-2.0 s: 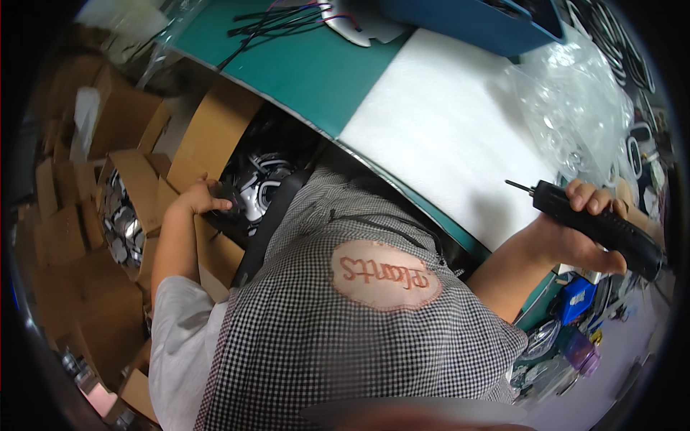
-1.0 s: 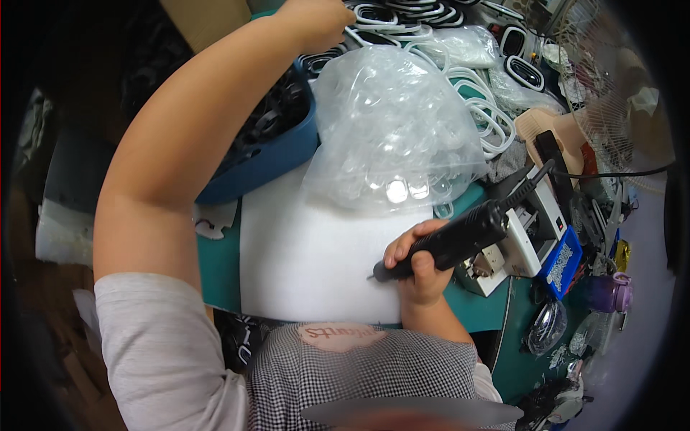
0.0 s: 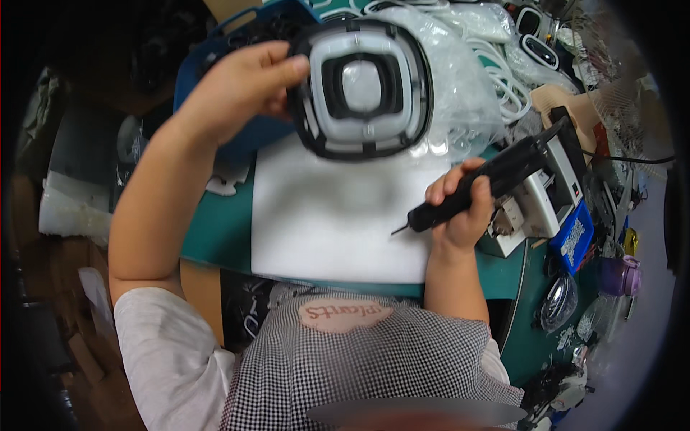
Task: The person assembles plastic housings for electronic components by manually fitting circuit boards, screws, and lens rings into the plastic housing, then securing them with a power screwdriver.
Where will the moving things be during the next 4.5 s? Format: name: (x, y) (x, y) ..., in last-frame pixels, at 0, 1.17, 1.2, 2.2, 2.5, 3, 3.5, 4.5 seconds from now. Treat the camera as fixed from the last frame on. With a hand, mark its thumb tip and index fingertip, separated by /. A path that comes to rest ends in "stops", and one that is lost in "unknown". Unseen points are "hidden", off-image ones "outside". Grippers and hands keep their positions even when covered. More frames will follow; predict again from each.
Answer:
black and white plastic housing: (360, 88) (359, 218) stops
clear plastic lens: hidden hidden hidden (344, 176) (317, 197) (347, 212) (359, 218) (358, 217)
left hand: (312, 60)/(312, 74) (343, 237)/(350, 213) (346, 232)/(352, 207) (329, 163)/(356, 152) (324, 189)/(333, 180) (341, 208)/(342, 190) (352, 216)/(345, 211) (202, 167)/(195, 161)
right hand: (486, 181)/(468, 161) (524, 190)/(491, 160) (523, 191)/(490, 160) (514, 189)/(483, 158) (515, 185)/(481, 157) (514, 186)/(481, 159) (515, 188)/(481, 160) (516, 187)/(487, 155)

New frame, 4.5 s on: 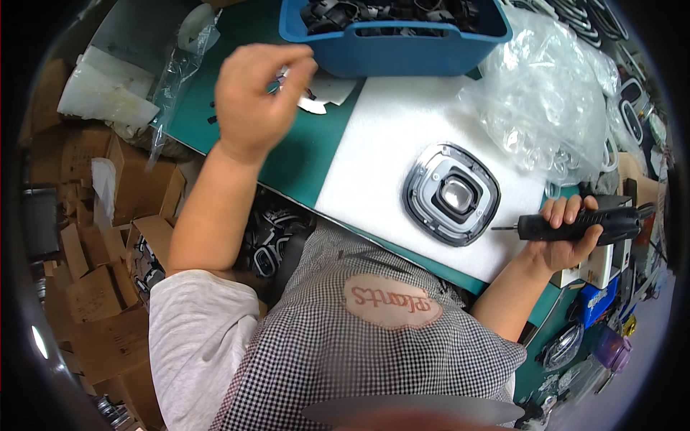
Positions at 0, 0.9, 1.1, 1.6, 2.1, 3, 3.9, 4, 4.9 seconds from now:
black power screwdriver: (578, 225) (579, 222) (578, 220) (577, 224) (573, 223) (571, 229) (576, 231) (577, 232) (600, 295)
black plastic lens ring: hidden (467, 160) (463, 195) (464, 197) (465, 196) (461, 197) stops
left hand: (317, 66)/(311, 55) (427, 169)/(442, 155) (438, 204)/(448, 197) (432, 193)/(450, 196) (433, 186)/(448, 186) (435, 194)/(443, 193) (354, 129)/(359, 99) (307, 108)/(308, 75) (251, 88)/(247, 38)
right hand: (601, 235)/(590, 196) (599, 231)/(589, 195) (600, 228)/(588, 194) (599, 234)/(586, 197) (599, 229)/(587, 195) (600, 238)/(586, 203) (603, 245)/(594, 200) (604, 247)/(596, 202) (615, 319)/(622, 271)

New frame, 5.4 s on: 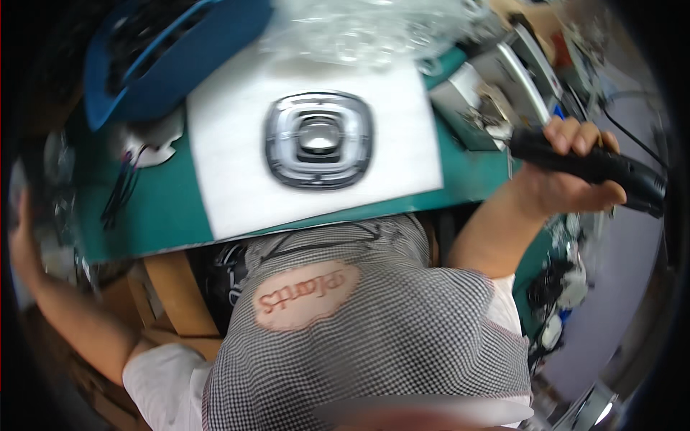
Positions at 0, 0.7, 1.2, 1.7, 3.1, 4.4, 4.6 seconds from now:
black power screwdriver: (588, 165) (583, 149) (518, 137) (475, 120) (591, 149) (423, 115) (416, 107)
black and white plastic housing: (319, 139) (319, 139) (319, 139) hidden (334, 141) stops
white circuit board with wires: (105, 146) (76, 160) (294, 140) (334, 138) (351, 134) (314, 141) (316, 139)
right hand: (618, 227)/(612, 141) (596, 196)/(575, 108) (598, 231)/(547, 94) (579, 236)/(494, 75) (613, 218)/(595, 119) (549, 235)/(428, 36) (538, 226)/(422, 28)

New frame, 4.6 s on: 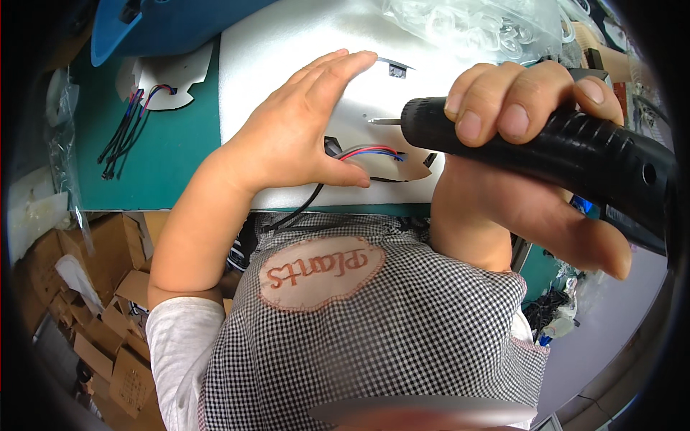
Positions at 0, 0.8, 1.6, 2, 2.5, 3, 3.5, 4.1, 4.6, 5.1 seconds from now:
black power screwdriver: (539, 144) (545, 164) (549, 146) (563, 138) (535, 129) (515, 101) (525, 104) (522, 100) (528, 98) (538, 100)
white circuit board with wires: (381, 123) (381, 121) (378, 126) (397, 123) stops
left hand: (362, 172)/(377, 58) (362, 161)/(380, 53) (368, 166)/(381, 56) (384, 175)/(382, 56) (392, 183)/(380, 56) (399, 181)/(377, 52) (391, 181)/(385, 59) (390, 200)/(381, 55) stops
right hand: (590, 307)/(610, 84) (530, 320)/(534, 50) (516, 315)/(429, 35) unknown

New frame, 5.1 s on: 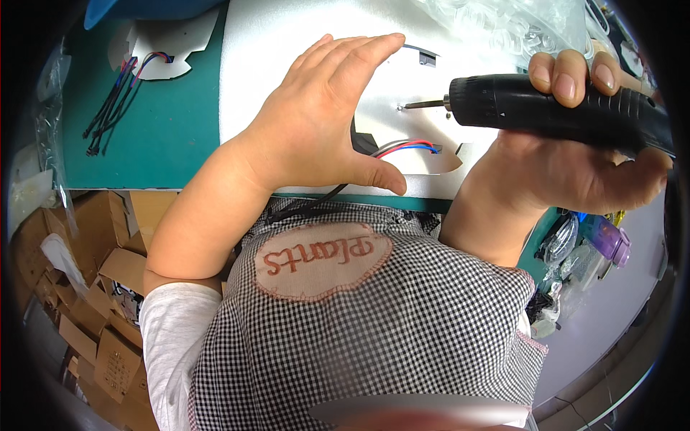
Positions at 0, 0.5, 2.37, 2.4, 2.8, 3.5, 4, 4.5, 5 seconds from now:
black power screwdriver: (563, 110) (560, 112) (578, 141) (578, 143) (581, 162) (603, 178) (589, 130) (587, 124) (568, 115)
black and white plastic housing: hidden hidden hidden hidden hidden (392, 93) (190, 203) (207, 224) hidden
white circuit board with wires: (406, 113) (407, 113) (410, 115) (409, 115) (410, 120) (390, 99) (190, 206) (205, 222) hidden
left hand: (395, 187)/(404, 42) (396, 182)/(406, 43) (381, 165)/(414, 45) (385, 164)/(414, 45) (390, 167)/(409, 45) (360, 156)/(380, 33) (206, 250)/(143, 198) (193, 231)/(174, 221) (96, 204)/(104, 166)
right hand: (654, 195)/(633, 113) (651, 211)/(636, 123) (616, 312)/(636, 114) (610, 314)/(630, 110) (619, 285)/(587, 88) (638, 266)/(665, 194) (641, 203)/(649, 137) (641, 183)/(643, 123) (572, 93)/(605, 93)

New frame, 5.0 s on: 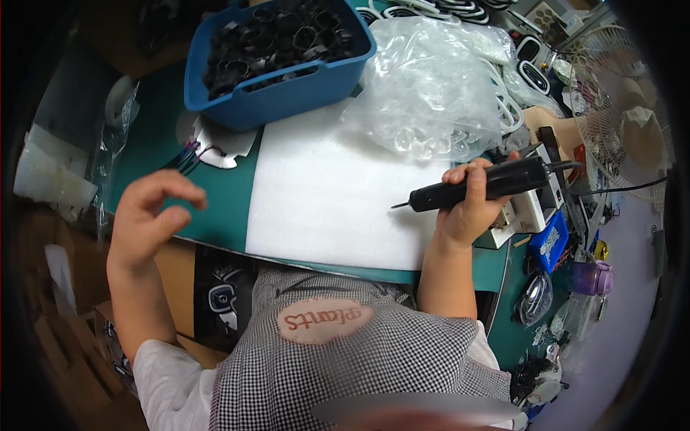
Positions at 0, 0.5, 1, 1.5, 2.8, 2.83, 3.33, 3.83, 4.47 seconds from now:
black power screwdriver: (482, 184) (461, 184) (462, 188) (461, 183) (484, 189) (486, 189) (488, 182) (485, 184) (479, 183)
black and white plastic housing: hidden (362, 14) (341, 24) outside (356, 202) stops
clear plastic lens: hidden hidden hidden hidden hidden hidden hidden (379, 154) (360, 198)
left hand: (188, 215)/(197, 199) outside (348, 25)/(364, 14) outside (345, 227)/(348, 204) (346, 227)/(351, 204) (405, 142)/(409, 128) (382, 151)/(389, 140) (356, 189)/(351, 184)
right hand: (475, 167)/(513, 154) (448, 173)/(478, 154) (427, 189)/(465, 161) (441, 176)/(466, 156) (488, 171)/(506, 149) (491, 172)/(509, 150) (482, 167)/(504, 146) (483, 169)/(504, 148) (480, 167)/(498, 147)

